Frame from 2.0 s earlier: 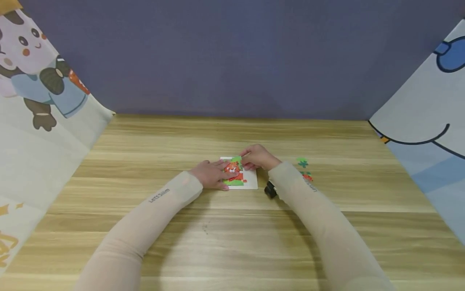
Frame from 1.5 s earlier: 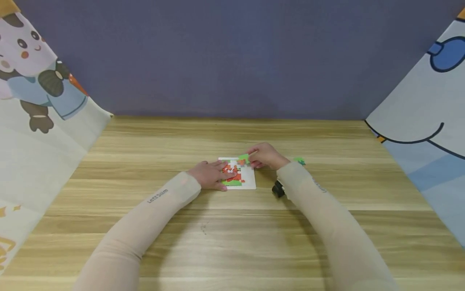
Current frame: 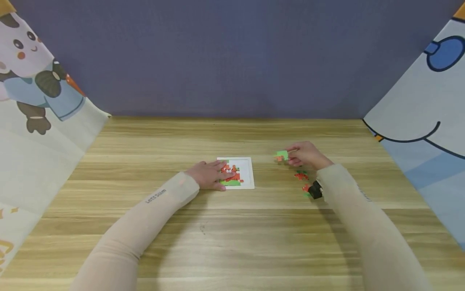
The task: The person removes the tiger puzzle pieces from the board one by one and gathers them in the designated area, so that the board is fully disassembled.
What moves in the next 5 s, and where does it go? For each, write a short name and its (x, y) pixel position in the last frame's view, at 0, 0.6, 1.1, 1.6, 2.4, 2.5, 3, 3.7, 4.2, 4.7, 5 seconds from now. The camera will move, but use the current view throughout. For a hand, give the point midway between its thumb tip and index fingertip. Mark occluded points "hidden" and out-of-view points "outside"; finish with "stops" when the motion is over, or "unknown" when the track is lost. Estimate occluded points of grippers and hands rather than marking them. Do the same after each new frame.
green edge puzzle piece with tiger ear: (282, 156) (297, 153) (306, 153) (312, 154) (317, 158) (318, 158) (317, 160) stops
right hand: (290, 153) (306, 150) (315, 150) (322, 151) (327, 155) (327, 156) (327, 157) (326, 157) (304, 153) (264, 156) (249, 160)

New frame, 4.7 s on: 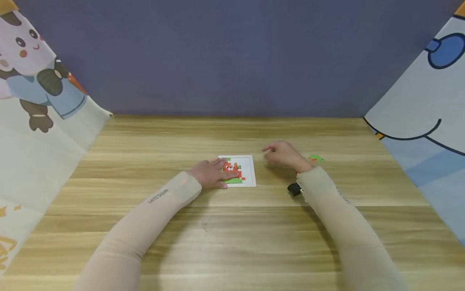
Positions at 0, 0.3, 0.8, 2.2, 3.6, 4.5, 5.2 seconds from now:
orange tiger face puzzle piece: (236, 169) (236, 169) (236, 169) (236, 169) (236, 167) (261, 162) (278, 164)
right hand: (265, 154) (251, 158) (242, 161) (239, 168) (239, 162) (263, 156) (281, 155)

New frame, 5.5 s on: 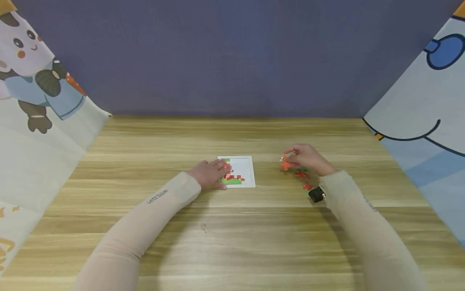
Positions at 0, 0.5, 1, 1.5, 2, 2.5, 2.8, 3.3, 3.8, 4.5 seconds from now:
orange tiger face puzzle piece: (286, 164) (298, 164) (309, 165) (318, 168) (322, 173) stops
right hand: (288, 157) (302, 157) (314, 158) (323, 162) (327, 167) (327, 169) (326, 170) (325, 171) (318, 165) (268, 162)

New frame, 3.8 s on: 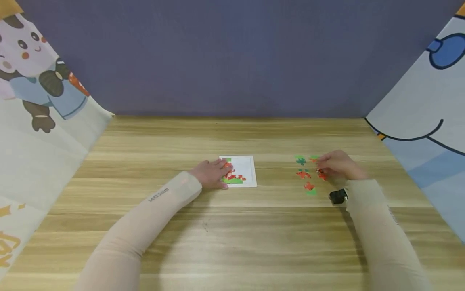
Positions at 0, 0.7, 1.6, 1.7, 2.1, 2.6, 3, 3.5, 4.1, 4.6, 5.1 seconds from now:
orange puzzle piece with green grass edge: (237, 179) (237, 179) (237, 179) (237, 179) (237, 179) (237, 179) (235, 180) (235, 180) (236, 179) (244, 175) (251, 175)
right hand: (319, 165) (270, 162) (245, 175) (244, 176) (243, 177) (243, 179) (243, 179) (243, 179) (242, 176) (250, 171) (259, 171)

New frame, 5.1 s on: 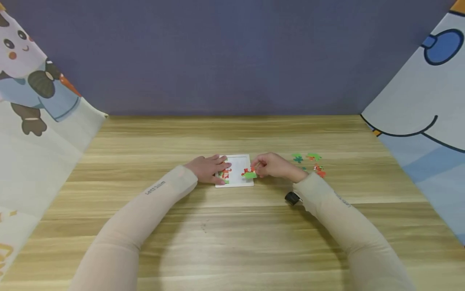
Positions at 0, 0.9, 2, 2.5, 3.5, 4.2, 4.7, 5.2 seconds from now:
orange puzzle piece with green grass edge: (249, 174) (268, 172) (287, 171) (299, 171) (315, 177) (321, 183) stops
right hand: (257, 170) (274, 168) (295, 169) (307, 169) (324, 176) (331, 181) stops

